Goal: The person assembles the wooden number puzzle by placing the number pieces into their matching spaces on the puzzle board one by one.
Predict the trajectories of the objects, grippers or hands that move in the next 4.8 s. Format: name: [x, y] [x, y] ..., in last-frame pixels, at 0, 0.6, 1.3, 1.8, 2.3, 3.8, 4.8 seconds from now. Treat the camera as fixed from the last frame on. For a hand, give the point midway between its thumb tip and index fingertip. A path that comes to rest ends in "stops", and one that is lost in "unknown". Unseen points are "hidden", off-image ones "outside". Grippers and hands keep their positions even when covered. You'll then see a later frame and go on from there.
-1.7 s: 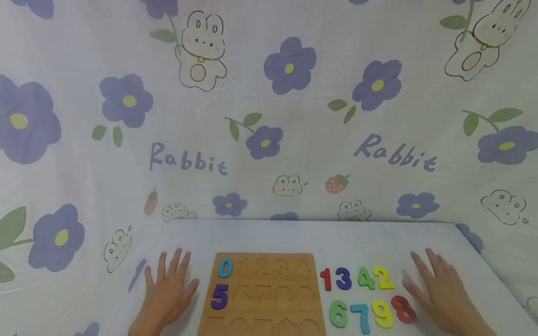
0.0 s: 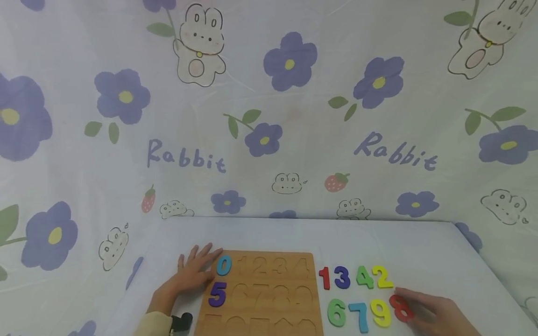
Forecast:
red wooden number 8: [402, 308] [396, 295] [336, 273] [299, 273] [285, 289] [281, 297] [281, 297]
right hand: [389, 294] [386, 283] [334, 260] [300, 260] [286, 275] [317, 273] [374, 289]

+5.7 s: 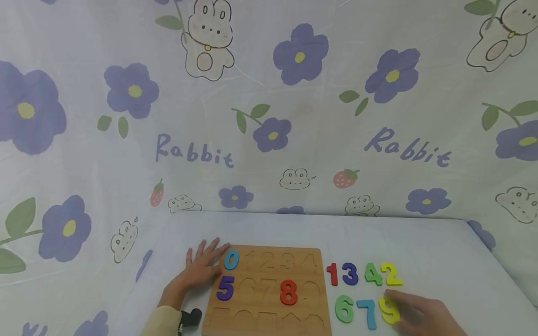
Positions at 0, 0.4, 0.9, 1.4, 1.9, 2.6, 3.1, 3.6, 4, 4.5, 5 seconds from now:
yellow wooden number 9: [389, 310] [391, 309] [389, 296] [363, 284] [333, 279] [312, 293] stops
right hand: [380, 297] [380, 297] [382, 285] [358, 275] [330, 268] [311, 281] [310, 282] [323, 276] [342, 279] [363, 291] [359, 300]

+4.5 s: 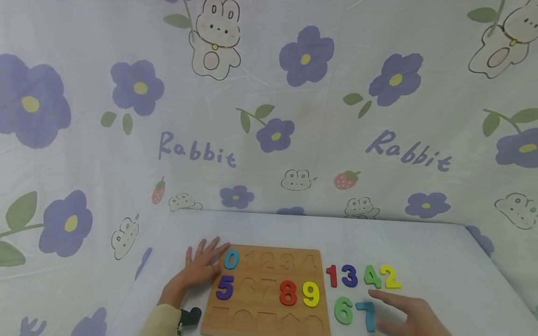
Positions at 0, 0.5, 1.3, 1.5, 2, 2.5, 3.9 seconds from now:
blue wooden number 7: [367, 314] [367, 313] [372, 309] [367, 303] [332, 286] [303, 274] [267, 289]
right hand: [362, 293] [358, 302] [363, 298] [360, 291] [331, 276] [304, 264] [267, 280]

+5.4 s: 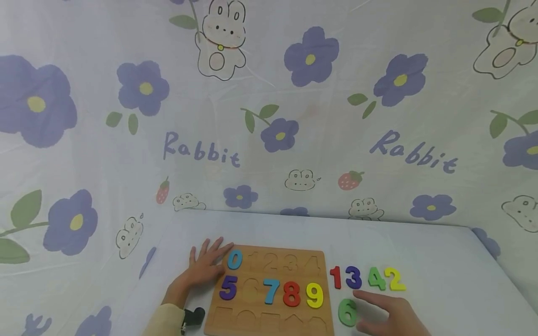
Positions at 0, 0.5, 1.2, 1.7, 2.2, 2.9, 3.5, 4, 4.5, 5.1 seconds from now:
green wooden number 6: [347, 313] [347, 313] [347, 313] [348, 310] [324, 290] [265, 280] [250, 286] stops
right hand: [347, 295] [349, 294] [341, 298] [342, 296] [321, 277] [269, 267] [254, 273] [252, 277] [271, 271] [345, 271]

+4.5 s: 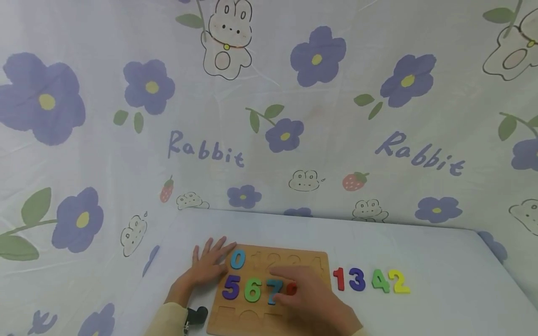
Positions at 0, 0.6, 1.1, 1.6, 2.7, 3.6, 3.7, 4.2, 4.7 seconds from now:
yellow wooden number 2: [399, 281] [399, 281] [399, 281] [399, 281] [401, 277] [328, 259] [319, 256] [283, 249] [273, 256]
right hand: [274, 272] [349, 273] [388, 271] [391, 267] [391, 266] [326, 247] [318, 245] [286, 240] [275, 247]

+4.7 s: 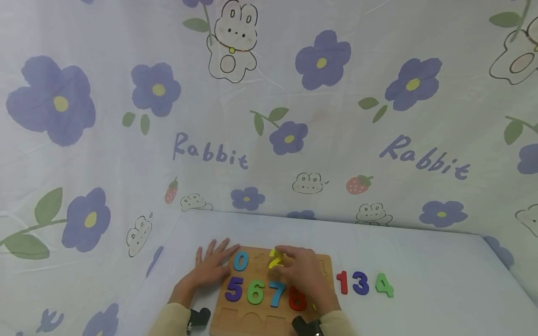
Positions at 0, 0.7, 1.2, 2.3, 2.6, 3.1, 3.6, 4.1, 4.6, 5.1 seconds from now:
right hand: [278, 249] [276, 254] [279, 253] [331, 261] [352, 269] [379, 272] [382, 273] [377, 274] stops

